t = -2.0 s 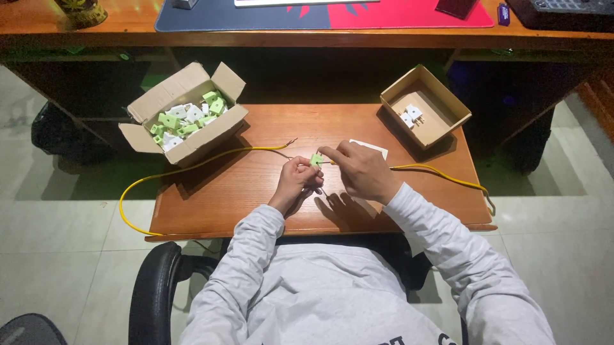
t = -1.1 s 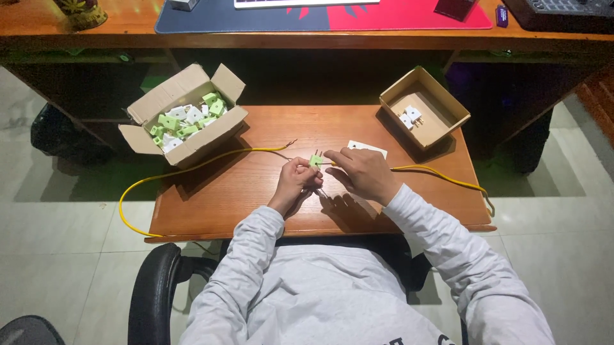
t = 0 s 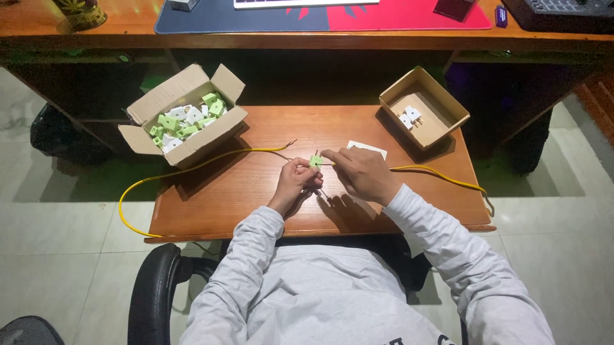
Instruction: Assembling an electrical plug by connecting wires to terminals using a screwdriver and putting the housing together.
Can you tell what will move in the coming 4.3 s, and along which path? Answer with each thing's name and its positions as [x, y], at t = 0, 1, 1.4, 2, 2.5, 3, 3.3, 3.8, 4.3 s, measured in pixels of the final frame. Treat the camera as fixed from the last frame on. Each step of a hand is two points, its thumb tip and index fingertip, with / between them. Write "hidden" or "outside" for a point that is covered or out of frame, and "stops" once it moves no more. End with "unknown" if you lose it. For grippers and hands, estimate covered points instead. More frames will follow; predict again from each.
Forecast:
left hand: [319, 168]/[316, 166] [311, 159]/[313, 160] [310, 160]/[312, 159] [308, 159]/[310, 158] [311, 160]/[313, 159] [318, 164]/[316, 161] [319, 163]/[318, 153] [309, 159]/[310, 150] [307, 165]/[310, 157]
right hand: [335, 167]/[324, 154] [336, 159]/[330, 145] [338, 164]/[328, 149] [341, 165]/[345, 163] [327, 178]/[330, 165] [318, 173]/[315, 151] [318, 173]/[314, 152] [320, 175]/[318, 153] [320, 174]/[320, 159]

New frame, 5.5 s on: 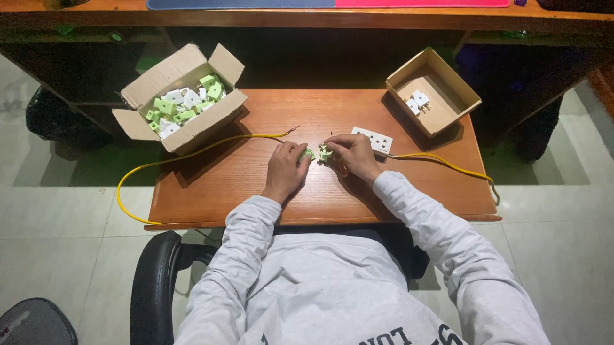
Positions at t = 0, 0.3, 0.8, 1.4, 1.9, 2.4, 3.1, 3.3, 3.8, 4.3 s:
yellow-handled screwdriver: [340, 158] [340, 158] [340, 158] [340, 157] [349, 136] [337, 150] stops
brass plug pin: [320, 149] [316, 168] [313, 151] [315, 149] [314, 146] [313, 151] stops
left hand: [309, 156]/[307, 145] [319, 153]/[319, 143] [315, 152]/[315, 148] [320, 156]/[317, 146] [317, 155]/[315, 145] [316, 154]/[314, 148] [318, 156]/[317, 151] stops
right hand: [327, 145]/[324, 141] [321, 149]/[317, 143] [323, 169]/[323, 167] [340, 169]/[342, 153] [351, 135]/[348, 128] [334, 148]/[335, 144] [337, 145]/[337, 144] [338, 143]/[339, 142] [340, 140]/[345, 142] [341, 142]/[339, 141]

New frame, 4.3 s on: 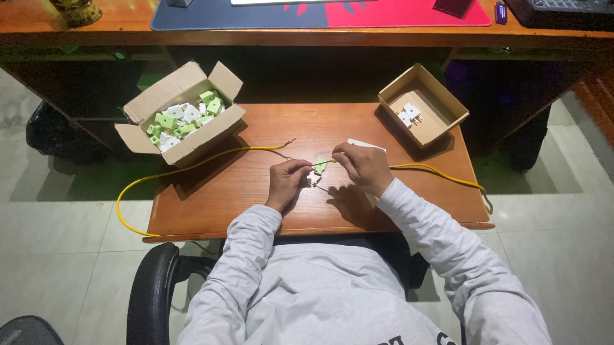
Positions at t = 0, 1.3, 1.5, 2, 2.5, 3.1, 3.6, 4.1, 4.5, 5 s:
yellow-handled screwdriver: [335, 160] [337, 155] [338, 154] [339, 154] [339, 152] [340, 152] [349, 141] [352, 142] [344, 160] [343, 164]
brass plug pin: [312, 166] [310, 163] [309, 163] [310, 163] [310, 163] [310, 164] [312, 159] [308, 152] stops
left hand: [314, 168]/[313, 164] [312, 167]/[309, 157] [312, 168]/[309, 158] [313, 168]/[311, 158] [311, 169]/[307, 153] [314, 170]/[309, 157] [313, 161]/[312, 154] [308, 155]/[309, 146] [324, 187]/[318, 179] [315, 176]/[315, 175]
right hand: [336, 153]/[334, 151] [336, 151]/[332, 136] [340, 147]/[333, 142] [342, 151]/[336, 134] [340, 150]/[335, 136] [342, 152]/[335, 138] [356, 136]/[349, 124] [355, 138]/[349, 126] [347, 151]/[342, 145] [344, 158]/[337, 153]

